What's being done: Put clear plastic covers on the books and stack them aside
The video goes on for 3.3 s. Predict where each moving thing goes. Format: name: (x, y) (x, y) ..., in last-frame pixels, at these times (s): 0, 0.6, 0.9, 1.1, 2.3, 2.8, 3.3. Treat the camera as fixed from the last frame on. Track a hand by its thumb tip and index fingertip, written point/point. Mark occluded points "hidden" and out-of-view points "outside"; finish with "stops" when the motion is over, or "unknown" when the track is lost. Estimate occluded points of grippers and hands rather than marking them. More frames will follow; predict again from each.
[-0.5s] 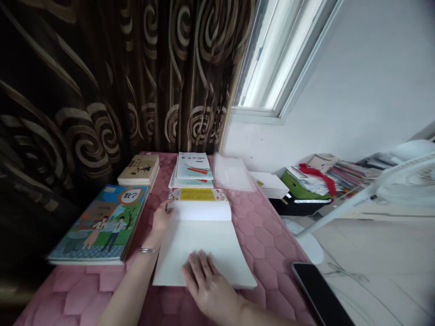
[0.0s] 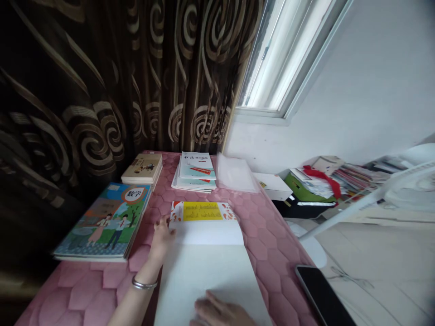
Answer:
left hand: (171, 231)/(169, 218) (174, 230)/(180, 218) (180, 234)/(183, 224) (180, 234)/(183, 225) (179, 234)/(184, 224) (201, 232)/(198, 221) (222, 235)/(219, 224)
right hand: (198, 320)/(190, 309) (200, 239)/(200, 224) (190, 222)/(196, 221) (170, 214)/(180, 214) (219, 199)/(225, 203) (230, 218)/(233, 208) unknown

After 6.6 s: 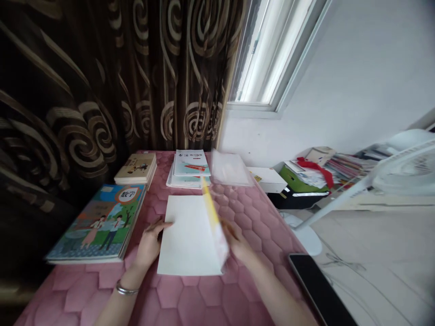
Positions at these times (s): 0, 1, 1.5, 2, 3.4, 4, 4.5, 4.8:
right hand: (215, 227)/(208, 220) (172, 224)/(167, 214) (178, 200)/(175, 194) (172, 196)/(170, 197) (167, 219)/(164, 210) (189, 224)/(188, 209) (202, 213)/(203, 202) (185, 259)/(188, 232)

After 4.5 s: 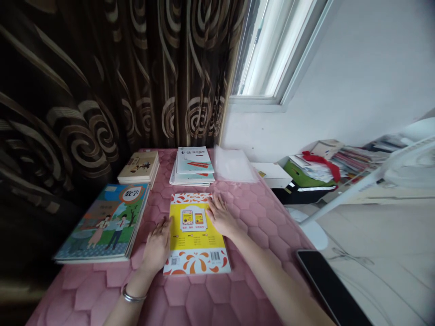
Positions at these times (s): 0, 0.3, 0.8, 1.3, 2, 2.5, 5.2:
yellow book with orange-and-white patterned borders: (195, 228) (194, 228) (195, 227) (196, 229) (201, 225) (200, 202) (206, 219)
left hand: (167, 231)/(172, 220) (166, 231)/(171, 218) (168, 227)/(167, 221) (177, 224)/(173, 222) (186, 221)/(180, 223) (222, 246)/(212, 224) (186, 222)/(182, 212)
right hand: (207, 210)/(208, 199) (192, 257)/(193, 229) (170, 279)/(167, 256) (185, 249)/(180, 242) (178, 213)/(181, 201) (206, 215)/(209, 208) unknown

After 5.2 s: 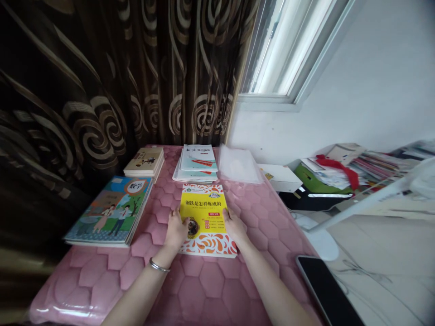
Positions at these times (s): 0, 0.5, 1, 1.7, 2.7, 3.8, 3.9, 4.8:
left hand: (186, 217)/(182, 207) (179, 211)/(180, 201) (179, 215)/(180, 209) (179, 214)/(182, 210) (212, 247)/(218, 247) (178, 223)/(178, 218) (178, 219)/(176, 216) unknown

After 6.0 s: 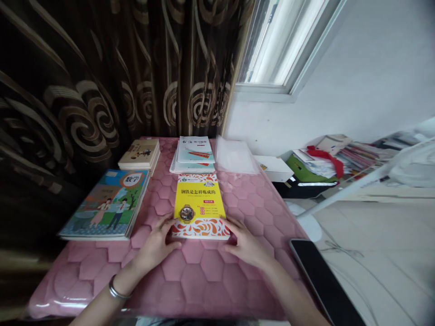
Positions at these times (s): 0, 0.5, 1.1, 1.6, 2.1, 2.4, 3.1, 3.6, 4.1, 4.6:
left hand: (175, 239)/(177, 220) (177, 233)/(181, 220) (178, 234)/(181, 226) (191, 233)/(194, 235) (182, 234)/(182, 237) (178, 235)/(181, 236) (181, 238)/(187, 226) (186, 236)/(191, 231) (176, 236)/(182, 231) (174, 235)/(182, 231)
right hand: (222, 241)/(218, 217) (226, 233)/(220, 215) (226, 235)/(221, 224) (192, 235)/(191, 234) (215, 232)/(214, 236) (227, 233)/(226, 236) (223, 236)/(220, 229) (206, 233)/(203, 233) (229, 233)/(225, 234) (232, 232)/(227, 234)

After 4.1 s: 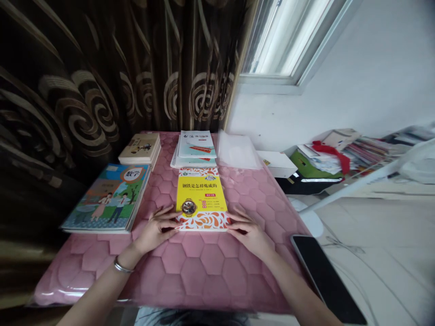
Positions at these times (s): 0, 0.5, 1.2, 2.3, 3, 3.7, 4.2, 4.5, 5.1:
left hand: (176, 230)/(183, 226) (175, 229)/(183, 225) (182, 201)/(178, 203) (185, 184)/(181, 183) (165, 184)/(167, 184) (166, 205)/(163, 199) (167, 212)/(168, 198) (191, 211)/(196, 209) (176, 209)/(178, 213)
right hand: (230, 228)/(226, 228) (233, 227)/(228, 228) (224, 215)/(221, 207) (228, 196)/(225, 194) (229, 199)/(227, 195) (231, 199)/(228, 194) (234, 202)/(230, 196) (205, 209)/(202, 209) (220, 208)/(219, 211)

